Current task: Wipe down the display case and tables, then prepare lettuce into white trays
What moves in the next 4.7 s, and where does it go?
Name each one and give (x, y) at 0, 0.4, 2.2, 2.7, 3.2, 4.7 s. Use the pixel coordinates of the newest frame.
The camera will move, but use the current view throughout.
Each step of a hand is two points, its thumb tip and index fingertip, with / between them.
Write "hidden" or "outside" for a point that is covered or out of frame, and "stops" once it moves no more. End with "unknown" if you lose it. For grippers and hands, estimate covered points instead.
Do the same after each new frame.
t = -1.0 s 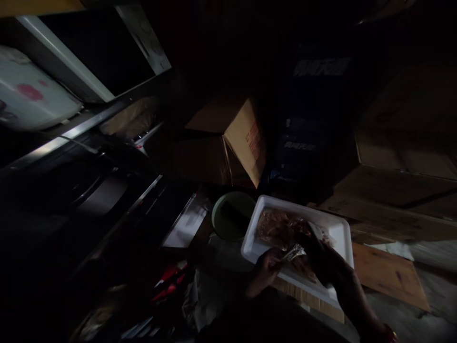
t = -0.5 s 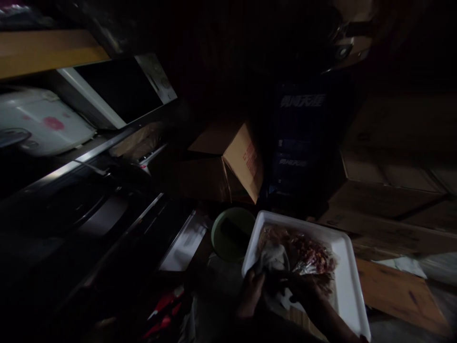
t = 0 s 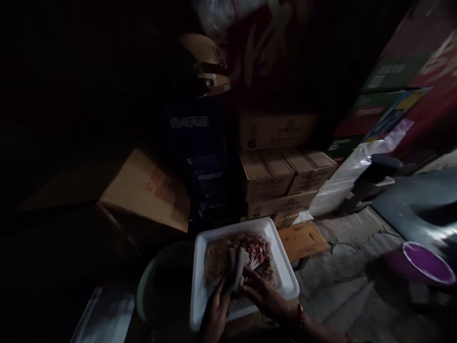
gray cleaning cloth: (236, 269) (263, 271) (289, 265) (370, 285) outside outside
left hand: (237, 292)/(234, 277) (262, 299)/(260, 279) (249, 278)/(245, 277) (319, 288)/(308, 286) (428, 289)/(401, 285) outside
right hand: (244, 291)/(238, 272) (265, 278)/(259, 267) (293, 278)/(289, 276) (376, 295)/(370, 294) outside outside

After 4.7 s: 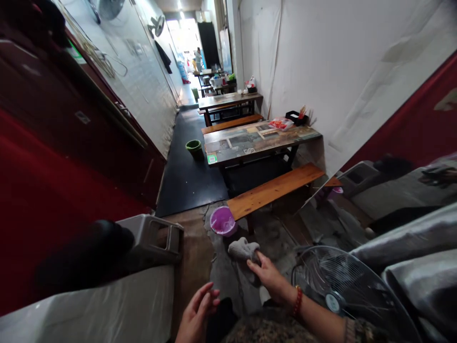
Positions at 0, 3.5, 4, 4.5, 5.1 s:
gray cleaning cloth: (243, 251) (230, 128) (245, 129) (259, 118) (269, 109)
right hand: (246, 259)/(241, 249) (229, 140)/(233, 135) (247, 141)/(249, 136) (257, 130)/(257, 126) (283, 113)/(285, 116)

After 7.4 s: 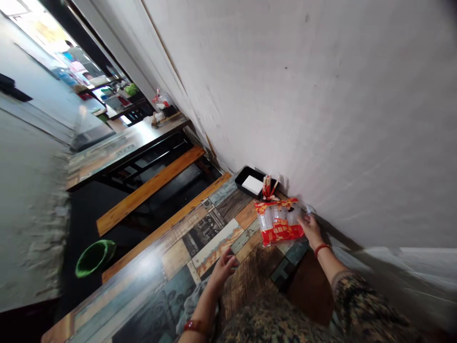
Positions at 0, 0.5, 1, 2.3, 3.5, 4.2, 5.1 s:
gray cleaning cloth: (193, 307) (193, 307) (193, 307) (193, 307) (193, 307) (193, 307) (205, 298)
red and clear packet of plastic cups: (280, 221) (287, 221) (287, 221) (287, 221) (266, 230) (281, 211) (282, 220)
left hand: (235, 255)/(232, 249) (228, 254)/(226, 250) (217, 269)/(215, 265) (217, 267)/(215, 265) (261, 249)/(255, 236) (227, 262)/(224, 255) (214, 309)/(215, 303)
right hand: (298, 217)/(304, 212) (252, 215)/(250, 206) (246, 201)/(247, 196) (238, 194)/(241, 187) (282, 230)/(290, 217) (272, 237)/(267, 223) (208, 300)/(210, 282)

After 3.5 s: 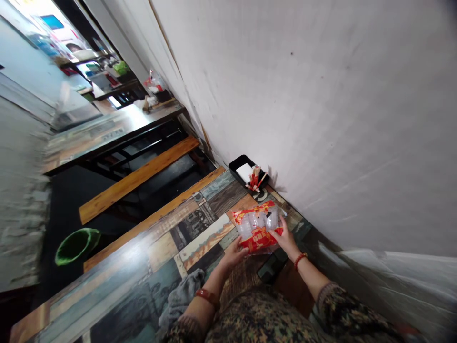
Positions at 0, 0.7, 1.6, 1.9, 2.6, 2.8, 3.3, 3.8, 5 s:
gray cleaning cloth: (180, 299) (180, 299) (191, 292) (219, 290) outside (158, 317) outside outside (146, 338)
red and clear packet of plastic cups: (257, 227) (274, 209) (274, 218) stops
left hand: (250, 246)/(245, 232) (215, 259)/(213, 250) (198, 305)/(200, 299) outside/(160, 329) outside outside outside outside outside
right hand: (273, 229)/(282, 215) (262, 235)/(259, 221) (193, 296)/(196, 277) (226, 290)/(231, 271) unknown

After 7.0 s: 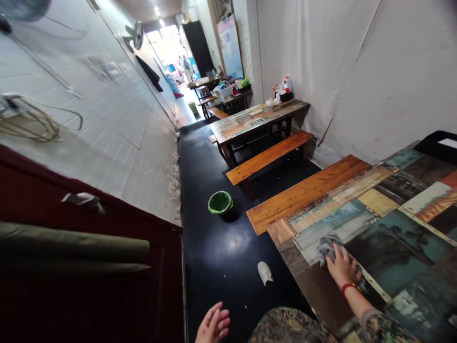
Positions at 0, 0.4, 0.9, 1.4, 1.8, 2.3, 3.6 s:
gray cleaning cloth: (329, 249) (250, 213) (182, 178) (185, 156) (191, 146) (201, 126) (224, 127)
right hand: (330, 257)/(336, 247) (250, 207)/(249, 207) (185, 179)/(190, 173) (191, 152)/(193, 154) (198, 141)/(201, 143) (205, 126)/(210, 128) (219, 129)/(219, 127)

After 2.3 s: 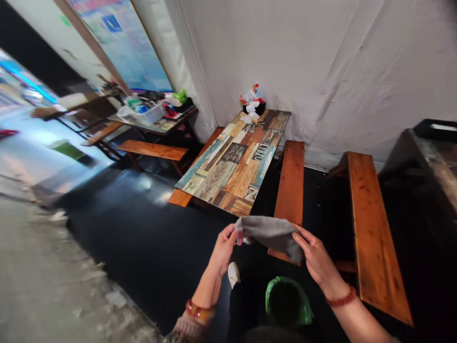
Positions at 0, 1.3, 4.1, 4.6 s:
gray cleaning cloth: (268, 234) (237, 182) (255, 123) (251, 135)
left hand: (242, 228)/(245, 233) (228, 184)/(228, 190) unknown
right hand: (293, 233)/(288, 224) (232, 192)/(227, 187) (258, 126)/(256, 124) (255, 134)/(248, 134)

